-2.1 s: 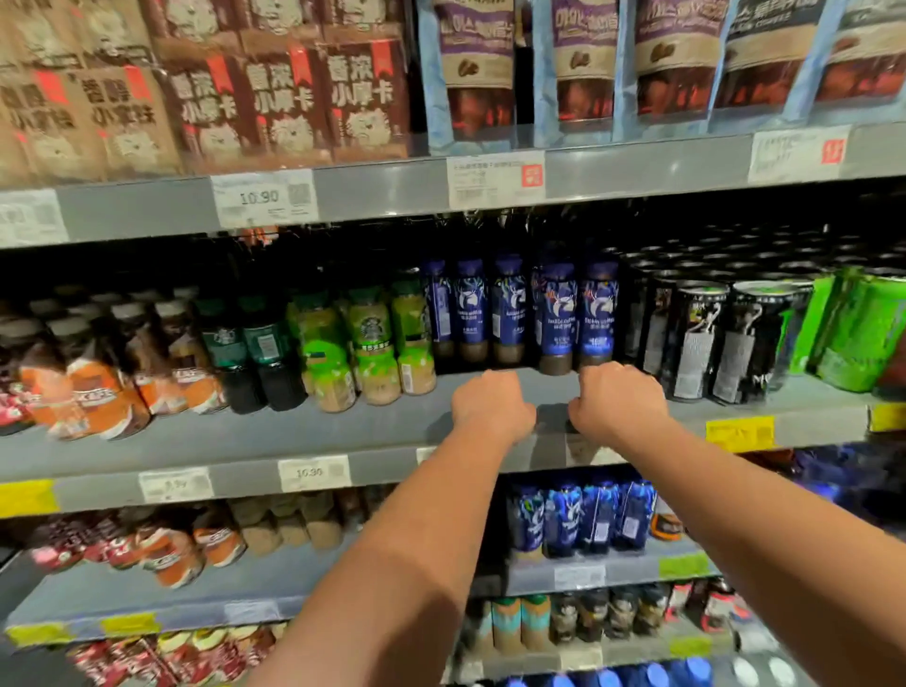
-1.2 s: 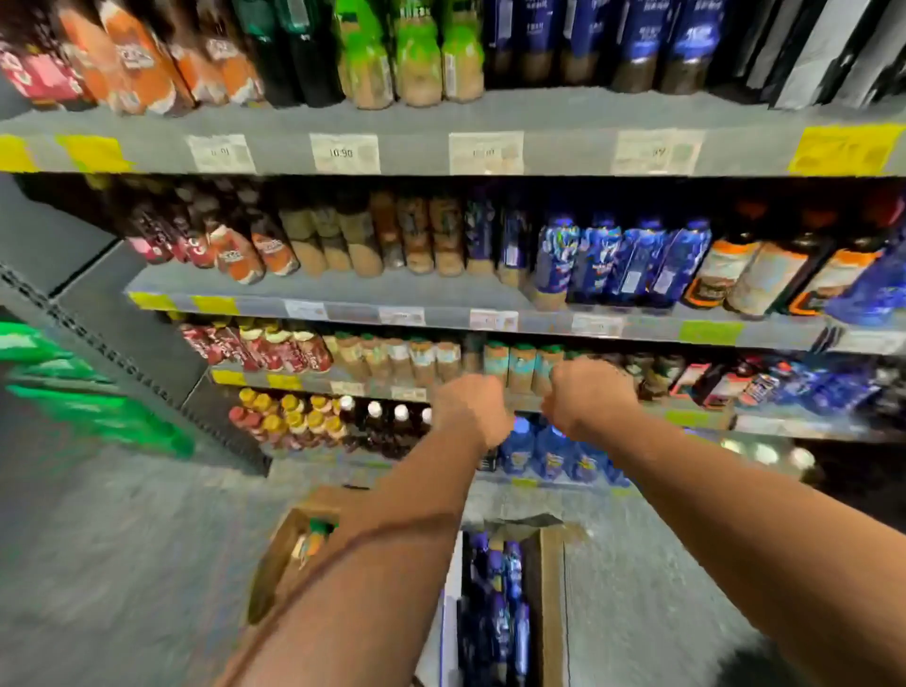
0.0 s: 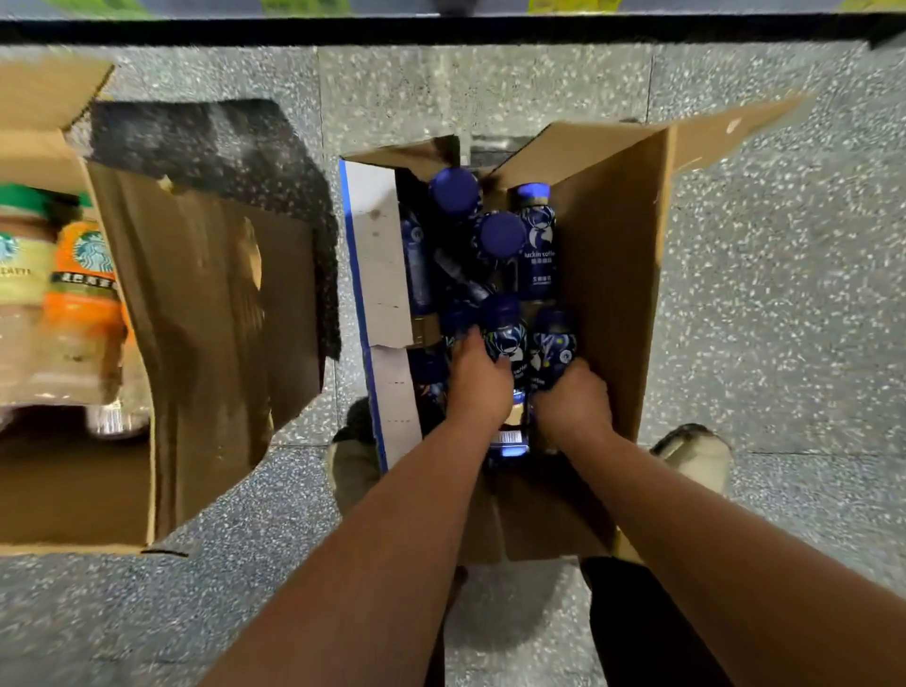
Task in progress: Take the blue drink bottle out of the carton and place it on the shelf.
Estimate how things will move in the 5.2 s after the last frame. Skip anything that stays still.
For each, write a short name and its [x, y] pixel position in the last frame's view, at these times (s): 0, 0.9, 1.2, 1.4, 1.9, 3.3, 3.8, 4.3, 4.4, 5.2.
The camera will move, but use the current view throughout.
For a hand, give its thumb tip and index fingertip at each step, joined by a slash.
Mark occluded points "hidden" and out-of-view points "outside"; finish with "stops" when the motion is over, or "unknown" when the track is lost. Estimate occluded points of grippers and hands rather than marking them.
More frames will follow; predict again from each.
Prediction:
blue latte bottle: [504, 347] [513, 334] [536, 411] hidden hidden hidden hidden hidden hidden hidden
blue dark coffee bottle: [553, 357] [571, 395] [705, 416] hidden hidden hidden hidden hidden hidden hidden
left hand: [500, 358]/[484, 329] [551, 324]/[510, 283] [669, 292]/[635, 281] unknown
right hand: [542, 395]/[562, 376] [543, 435]/[555, 367] [647, 495]/[641, 352] unknown

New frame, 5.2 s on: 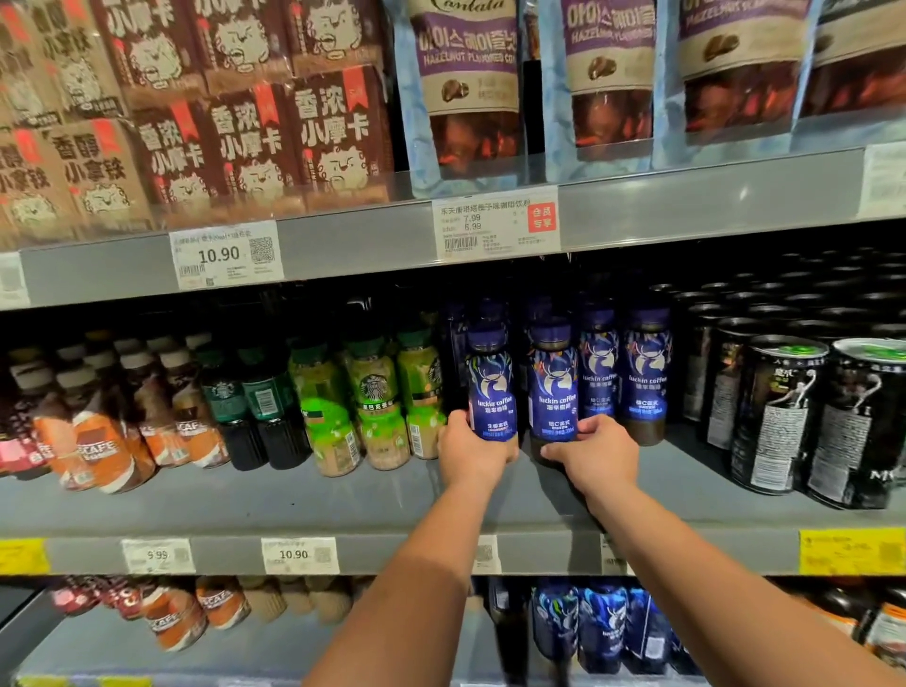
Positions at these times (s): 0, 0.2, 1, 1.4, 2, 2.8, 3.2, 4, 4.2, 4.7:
blue latte bottle: [493, 394] [492, 395] [495, 391] [499, 387] [506, 378] stops
blue dark coffee bottle: [553, 392] [552, 393] [550, 388] [551, 386] [552, 377] stops
left hand: [523, 449]/[489, 424] [512, 431]/[476, 425] [506, 428]/[496, 406] [513, 415]/[500, 420] [513, 406]/[498, 417] [513, 406]/[495, 414] [512, 408]/[495, 414] outside/[410, 636] outside outside
right hand: [541, 451]/[568, 433] [559, 445]/[580, 439] [544, 437]/[536, 420] [538, 425]/[549, 393] [518, 414]/[553, 386] [512, 410]/[554, 390] [512, 413]/[554, 394] outside/[564, 653] outside outside

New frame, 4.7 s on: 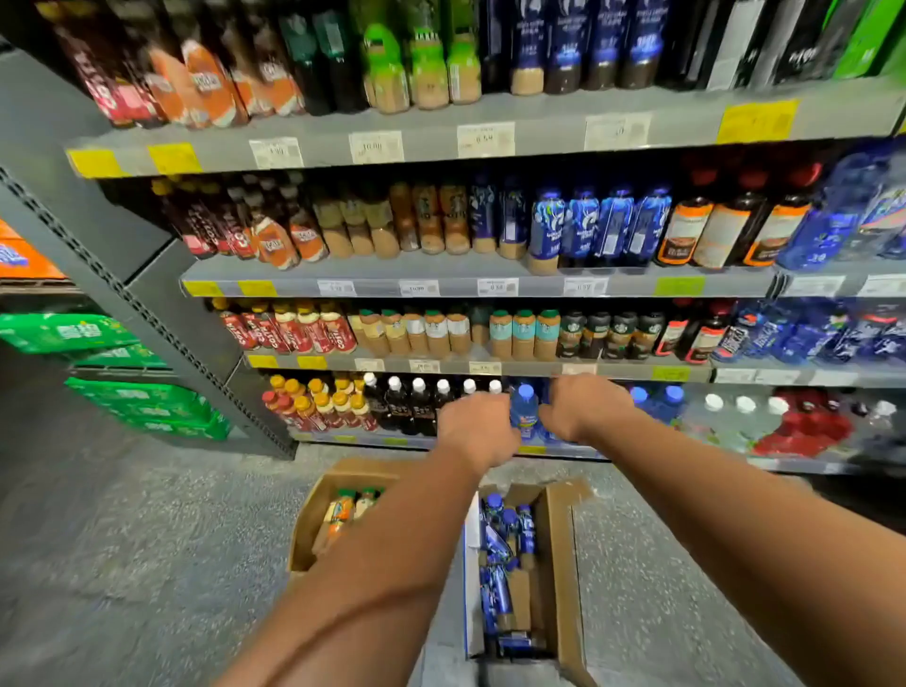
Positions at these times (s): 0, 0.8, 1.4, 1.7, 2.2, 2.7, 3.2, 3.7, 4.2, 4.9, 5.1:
blue latte bottle: [494, 516] [494, 516] [493, 507] [491, 509] [500, 456] [444, 357] [362, 236] [433, 177] [518, 85] [484, 7] [500, 25]
blue latte bottle: [510, 530] [510, 530] [505, 521] [506, 521] [518, 443] [489, 341] [428, 217] [538, 143] [631, 26] outside outside
left hand: [512, 422]/[506, 411] [499, 513]/[497, 512] [488, 507]/[498, 496] [487, 508]/[493, 506] [494, 448]/[504, 436] [453, 345]/[464, 327] [376, 181]/[396, 159] [468, 102]/[462, 52] outside outside outside
right hand: [542, 402]/[558, 402] [543, 512]/[552, 517] [507, 523]/[511, 504] [514, 516]/[514, 507] [529, 440]/[527, 432] [501, 324]/[496, 313] [469, 173]/[441, 143] [530, 93]/[544, 39] outside outside outside

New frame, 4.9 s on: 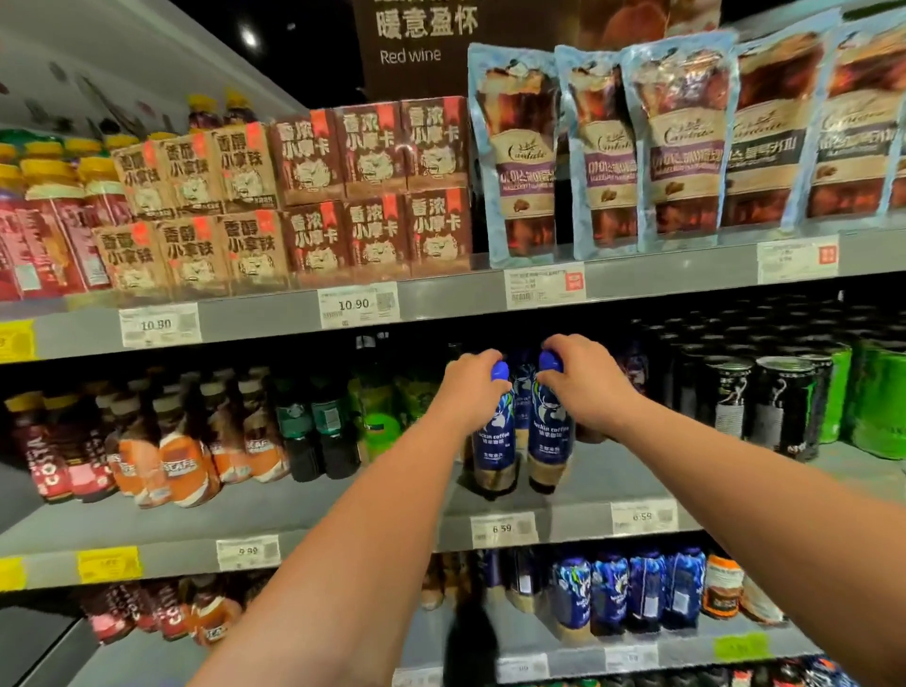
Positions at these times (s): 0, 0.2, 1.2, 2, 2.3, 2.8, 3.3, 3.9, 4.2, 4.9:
blue latte bottle: [494, 429] [504, 428] [493, 406] [489, 399] [488, 396] hidden hidden hidden hidden hidden
blue latte bottle: [551, 421] [550, 426] [542, 415] [541, 414] [528, 414] [498, 413] [491, 414] [497, 420] [497, 420] hidden
left hand: [506, 378]/[494, 354] [508, 381]/[496, 376] [507, 431]/[488, 435] [501, 427]/[502, 438] [492, 414]/[508, 426] [464, 413]/[486, 421] [482, 425]/[479, 449] [548, 545]/[518, 543] outside outside
right hand: [538, 368]/[543, 344] [535, 377]/[540, 353] [537, 456]/[548, 439] [535, 451]/[548, 442] [526, 451]/[530, 446] [512, 424]/[493, 431] [502, 439]/[515, 442] [584, 540]/[608, 532] outside outside

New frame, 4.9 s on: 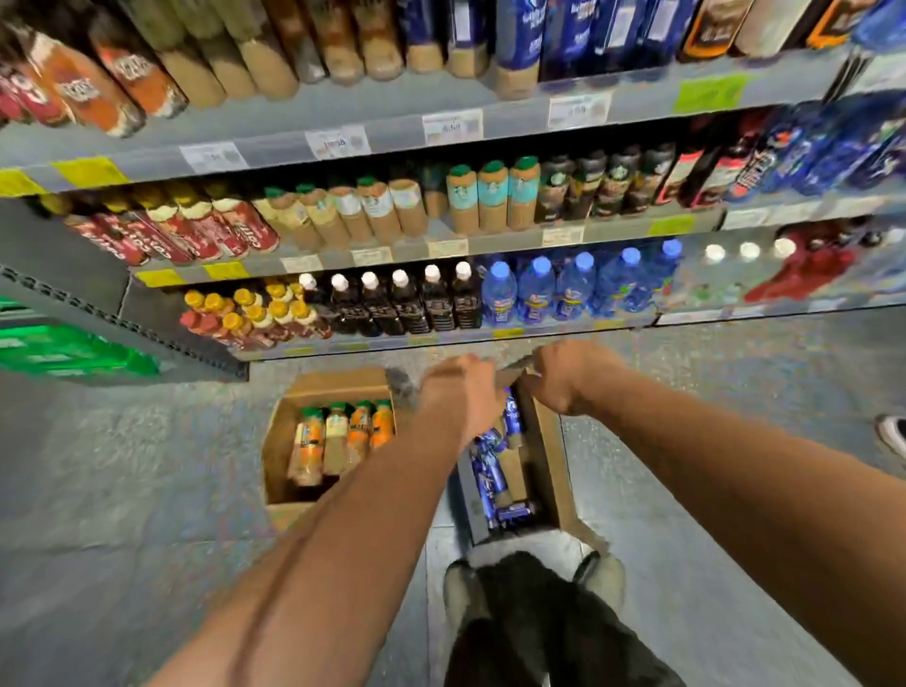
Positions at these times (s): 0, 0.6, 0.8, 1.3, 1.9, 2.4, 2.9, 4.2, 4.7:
blue dark coffee bottle: hidden [481, 433] [481, 433] [476, 460] [489, 436] [483, 404] [370, 327] hidden hidden
blue latte bottle: [494, 477] [494, 477] [494, 477] [494, 472] [516, 441] [512, 390] [453, 297] hidden outside
left hand: [504, 380]/[487, 374] [493, 460]/[493, 462] [495, 472]/[495, 467] [493, 485]/[471, 487] [500, 442]/[492, 441] [494, 379]/[487, 386] [412, 279]/[404, 274] unknown
right hand: [522, 371]/[539, 367] [529, 446]/[531, 449] [516, 467]/[517, 466] [492, 491]/[500, 476] [516, 463]/[505, 452] [515, 412]/[500, 411] [435, 341]/[413, 329] unknown

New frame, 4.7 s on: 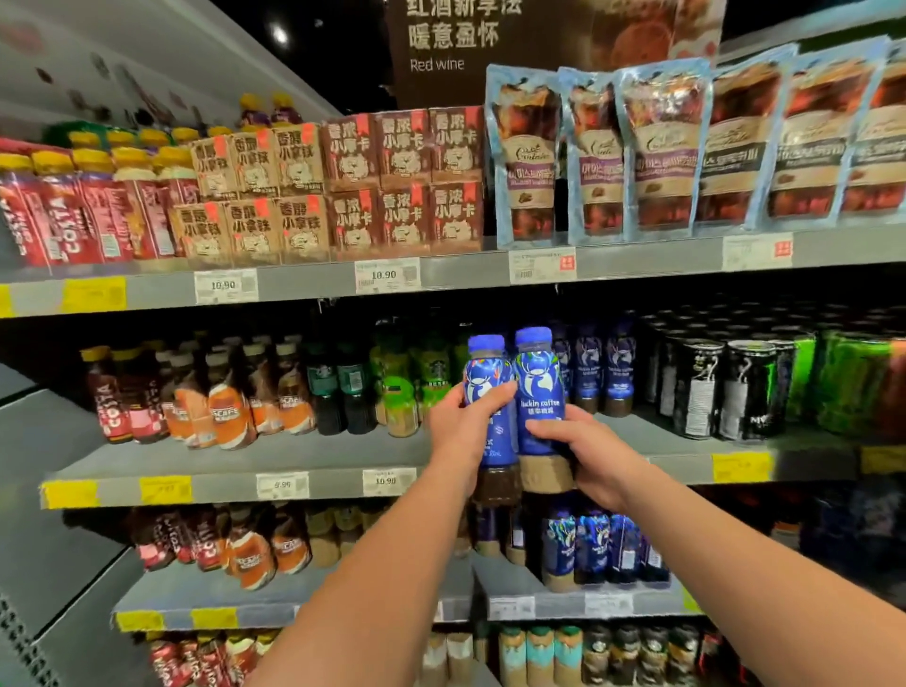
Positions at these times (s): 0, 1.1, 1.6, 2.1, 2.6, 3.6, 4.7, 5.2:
blue dark coffee bottle: [493, 421] [498, 398] [514, 397] [611, 392] [624, 388] [632, 384] [632, 384] hidden
blue latte bottle: [541, 411] [529, 390] [528, 386] [528, 386] [528, 386] [528, 386] [528, 386] hidden
left hand: [515, 390]/[505, 385] [516, 376]/[506, 368] [530, 374]/[522, 366] [595, 356]/[608, 365] [601, 369]/[611, 386] [606, 391]/[607, 408] outside outside
right hand: [523, 428]/[513, 410] [522, 415]/[538, 402] [546, 406]/[548, 398] [615, 429]/[614, 398] [642, 413]/[642, 399] [642, 412]/[642, 424] outside outside

